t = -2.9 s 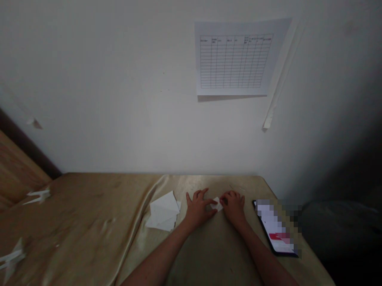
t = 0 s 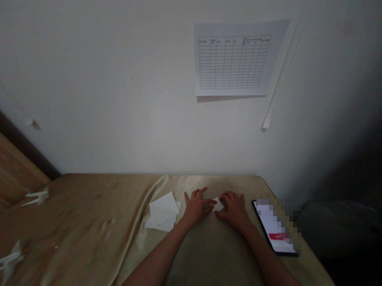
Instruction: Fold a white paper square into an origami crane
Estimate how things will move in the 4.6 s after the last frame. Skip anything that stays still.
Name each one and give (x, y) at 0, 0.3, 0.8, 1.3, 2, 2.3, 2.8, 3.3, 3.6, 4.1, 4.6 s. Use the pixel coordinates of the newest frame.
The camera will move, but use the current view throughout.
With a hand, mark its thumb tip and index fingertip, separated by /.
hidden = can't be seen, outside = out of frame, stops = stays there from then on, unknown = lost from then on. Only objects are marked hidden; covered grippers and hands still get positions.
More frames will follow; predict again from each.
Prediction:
right hand: (217, 211)/(220, 201) (218, 208)/(220, 201) (221, 202)/(220, 200) (223, 200)/(220, 200) (220, 205)/(217, 201) (219, 206)/(217, 200) (220, 206)/(216, 200) (217, 208)/(215, 205) (216, 207)/(215, 206) stops

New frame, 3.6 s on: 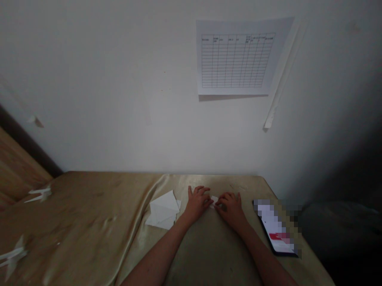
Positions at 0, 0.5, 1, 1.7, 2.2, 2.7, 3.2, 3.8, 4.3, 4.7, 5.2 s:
right hand: (217, 206)/(216, 205) (219, 204)/(217, 205) (219, 204)/(215, 201) (219, 204)/(216, 200) (218, 204)/(216, 200) (218, 204)/(216, 200) (217, 204)/(216, 200) (220, 207)/(216, 200) (224, 211)/(216, 202) (226, 207)/(216, 202) (221, 206)/(216, 198)

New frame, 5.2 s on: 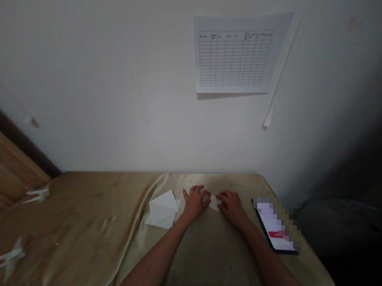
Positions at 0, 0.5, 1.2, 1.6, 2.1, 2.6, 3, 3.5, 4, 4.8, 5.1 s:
left hand: (209, 202)/(210, 196) (211, 204)/(211, 202) (213, 209)/(212, 201) (212, 210)/(212, 201) (213, 209)/(212, 201) (211, 204)/(212, 199) (211, 201)/(212, 199) (214, 211)/(213, 201) (211, 209)/(212, 202) stops

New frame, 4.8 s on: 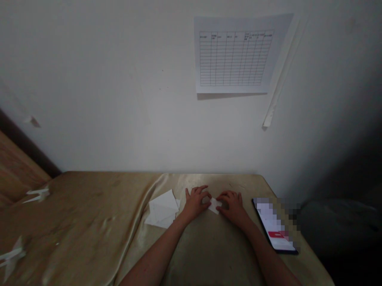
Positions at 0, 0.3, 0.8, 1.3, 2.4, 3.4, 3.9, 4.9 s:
small folded white paper: (214, 205) (214, 206) (213, 203) (221, 195) (214, 202) stops
left hand: (209, 204)/(212, 198) (210, 207)/(214, 199) (210, 204)/(209, 198) (207, 198)/(208, 191) (210, 204)/(212, 196) (212, 208)/(209, 201) (212, 210)/(210, 202) unknown
right hand: (219, 207)/(216, 201) (219, 207)/(216, 200) (218, 205)/(219, 202) (227, 198)/(225, 199) (221, 203)/(215, 202) (218, 208)/(217, 206) (225, 204)/(217, 200) (217, 201)/(216, 201)

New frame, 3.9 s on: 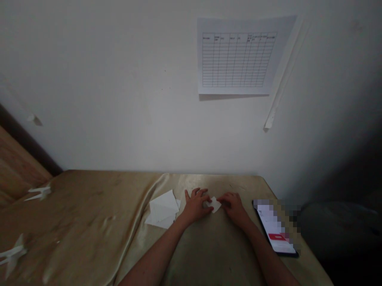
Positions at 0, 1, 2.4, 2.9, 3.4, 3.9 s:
right hand: (225, 205)/(217, 201) (217, 202)/(216, 202) stops

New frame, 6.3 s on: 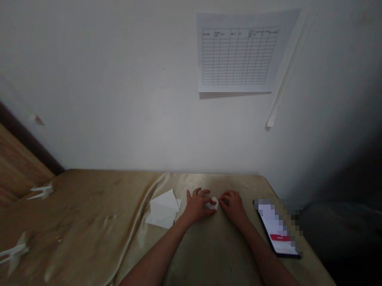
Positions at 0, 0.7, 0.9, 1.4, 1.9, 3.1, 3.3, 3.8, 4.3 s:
right hand: (221, 200)/(219, 200) (220, 199)/(220, 200) (220, 199)/(220, 200) (219, 202)/(219, 201) (218, 207)/(219, 201) (220, 202)/(219, 201) stops

